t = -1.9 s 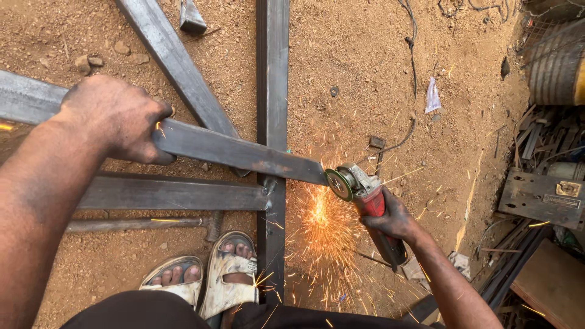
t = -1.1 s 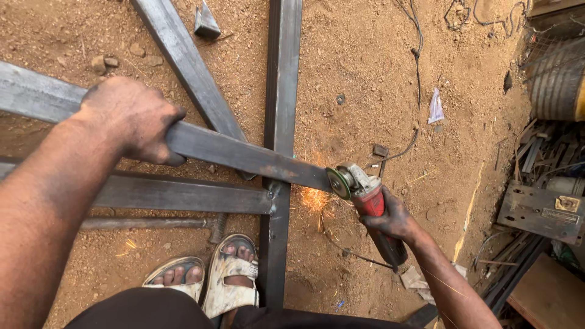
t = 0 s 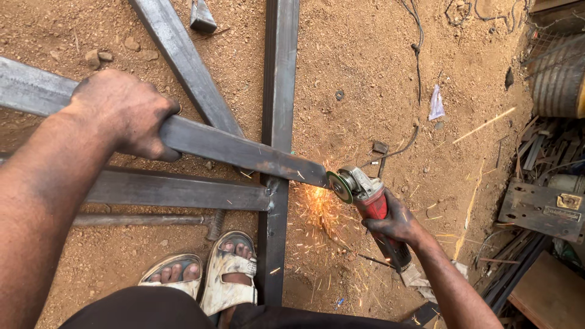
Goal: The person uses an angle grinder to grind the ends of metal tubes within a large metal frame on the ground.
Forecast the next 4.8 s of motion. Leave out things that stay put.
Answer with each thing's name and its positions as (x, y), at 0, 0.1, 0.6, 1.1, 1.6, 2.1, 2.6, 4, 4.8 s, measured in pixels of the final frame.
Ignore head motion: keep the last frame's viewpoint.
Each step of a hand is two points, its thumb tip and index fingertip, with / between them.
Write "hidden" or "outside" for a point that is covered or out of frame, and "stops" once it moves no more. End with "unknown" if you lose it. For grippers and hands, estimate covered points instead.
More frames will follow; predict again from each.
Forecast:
red and black angle grinder: (374, 209) (374, 208) (375, 206) (376, 208) (377, 206) (378, 205) (377, 203) (365, 203) (347, 239)
square steel tube with angled ends: (172, 132) (171, 131) (168, 133) (170, 134) (171, 134) (172, 135) (173, 135) (167, 131) (147, 138)
left hand: (171, 159)/(153, 127) (170, 158)/(153, 127) (168, 160)/(154, 129) (171, 158)/(157, 128) (169, 160)/(153, 130) (172, 162)/(154, 130) (175, 162)/(156, 132) (168, 154)/(148, 125) (149, 155)/(119, 113)
right hand: (366, 224)/(374, 189) (366, 224)/(373, 189) (366, 222)/(370, 189) (365, 221)/(370, 189) (367, 221)/(373, 190) (368, 220)/(373, 187) (368, 218)/(374, 184) (356, 216)/(363, 183) (339, 251)/(363, 222)

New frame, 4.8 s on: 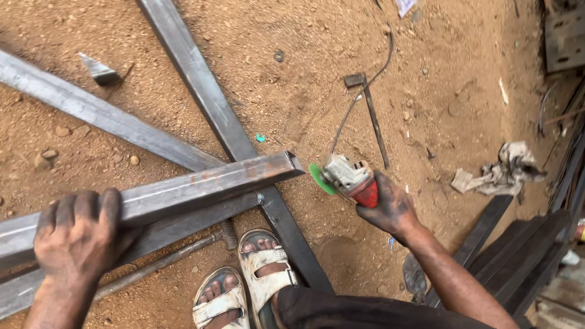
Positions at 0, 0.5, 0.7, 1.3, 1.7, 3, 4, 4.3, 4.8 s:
red and black angle grinder: (365, 194) (354, 200) (351, 203) (357, 200) (356, 201) (350, 207) (345, 208) (354, 207) (354, 211)
square steel tube with angled ends: (137, 205) (133, 210) (129, 212) (126, 216) (123, 217) (112, 213) (107, 227) (97, 236) (139, 217)
left hand: (148, 215)/(102, 200) (142, 227)/(104, 200) (141, 229)/(103, 201) (140, 234)/(107, 199) (138, 235)/(106, 199) (127, 237)/(95, 200) (133, 245)/(76, 213) (107, 266)/(85, 213) (153, 240)/(97, 220)
right hand: (361, 209)/(374, 171) (350, 216)/(364, 179) (344, 216)/(360, 178) (355, 218)/(366, 175) (355, 219)/(366, 175) (344, 227)/(363, 188) (335, 225)/(349, 191) (344, 218)/(362, 191) (342, 222)/(358, 196)

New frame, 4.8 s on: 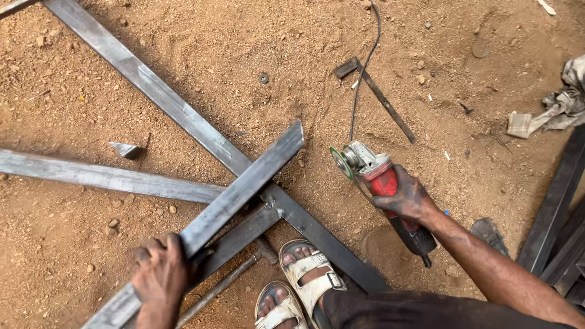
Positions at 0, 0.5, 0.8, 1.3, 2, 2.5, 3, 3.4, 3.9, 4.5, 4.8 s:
red and black angle grinder: (387, 190) (385, 190) (383, 188) (381, 178) (364, 172) (375, 153) (409, 105) (416, 101) (426, 96) (333, 24) (79, 117)
square steel tube with angled ends: (197, 235) (204, 244) (223, 233) (245, 223) (232, 237) (128, 216) outside outside outside (128, 311) (145, 297)
left hand: (210, 251)/(169, 243) (197, 278)/(152, 262) (194, 287)/(160, 276) (213, 294)/(194, 290) (204, 317)/(174, 300) outside/(107, 310) outside outside outside outside outside
right hand: (376, 203)/(389, 173) (373, 200)/(385, 172) (371, 198)/(383, 172) (370, 186)/(378, 159) (352, 181)/(358, 150) (360, 159)/(366, 127) (386, 131)/(392, 114) (402, 128)/(406, 113) (405, 118)/(406, 106) (310, 52)/(306, 25) (76, 166)/(36, 79)

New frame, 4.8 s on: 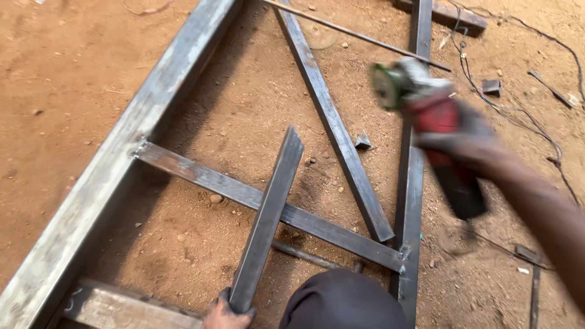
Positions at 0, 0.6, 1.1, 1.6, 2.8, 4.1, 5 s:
red and black angle grinder: (439, 133) (345, 184) (346, 187) (347, 187) (353, 184) (354, 187) (345, 162)
square steel tube with angled ends: (261, 236) (274, 219) (274, 222) (275, 224) (279, 225) (279, 229) (279, 222)
left hand: (252, 313)/(223, 286) (275, 257)/(247, 248) (276, 260)/(248, 250) (276, 260)/(247, 251) (272, 258)/(252, 252) (275, 262)/(253, 254) (276, 255)/(255, 243)
right hand: (419, 145)/(434, 112) (333, 191)/(346, 172) (334, 192)/(346, 174) (336, 194)/(347, 176) (340, 191)/(352, 172) (342, 192)/(354, 174) (333, 170)/(344, 150)

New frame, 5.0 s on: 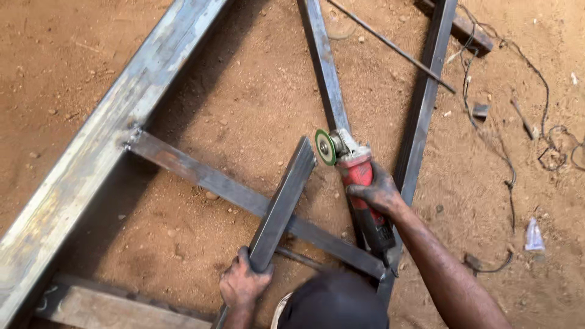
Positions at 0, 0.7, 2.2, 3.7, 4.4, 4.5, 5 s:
red and black angle grinder: (360, 185) (356, 188) (362, 200) (367, 200) (367, 201) (366, 202) (373, 199)
square steel tube with angled ends: (272, 228) (275, 229) (277, 242) stops
left hand: (267, 265)/(243, 250) (274, 264)/(247, 255) (280, 268)/(252, 259) (282, 269)/(254, 262) (283, 268)/(254, 263) (285, 270)/(254, 262) (280, 268)/(253, 260)
right hand: (349, 192)/(359, 169) (343, 194)/(358, 172) (350, 205)/(365, 186) (356, 209)/(366, 189) (355, 209)/(366, 186) (356, 209)/(366, 186) (360, 206)/(369, 184)

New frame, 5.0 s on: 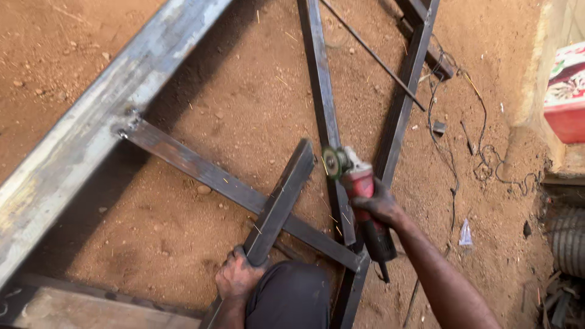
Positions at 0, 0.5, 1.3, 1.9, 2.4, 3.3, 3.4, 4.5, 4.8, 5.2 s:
red and black angle grinder: (362, 196) (352, 195) (357, 192) (360, 193) (358, 194) (355, 195) (353, 202) (376, 216) (376, 222) (372, 223)
square steel tube with angled ends: (268, 229) (267, 230) (273, 229) (272, 228) (275, 227) (274, 226) (272, 226) (257, 247) (258, 250) (235, 246)
left hand: (268, 258)/(239, 250) (270, 261)/(239, 252) (276, 259)/(241, 251) (276, 259)/(243, 249) (279, 259)/(243, 249) (279, 259)/(243, 251) (277, 259)/(242, 252) (257, 293)/(233, 266) (254, 306)/(228, 280) outside/(191, 306)
right hand: (351, 202)/(357, 181) (343, 201)/(351, 180) (347, 197)/(356, 176) (350, 200)/(358, 176) (347, 199)/(357, 173) (345, 201)/(354, 178) (343, 209)/(352, 186) (368, 229)/(384, 200) (369, 236)/(385, 209) (366, 234)/(382, 209)

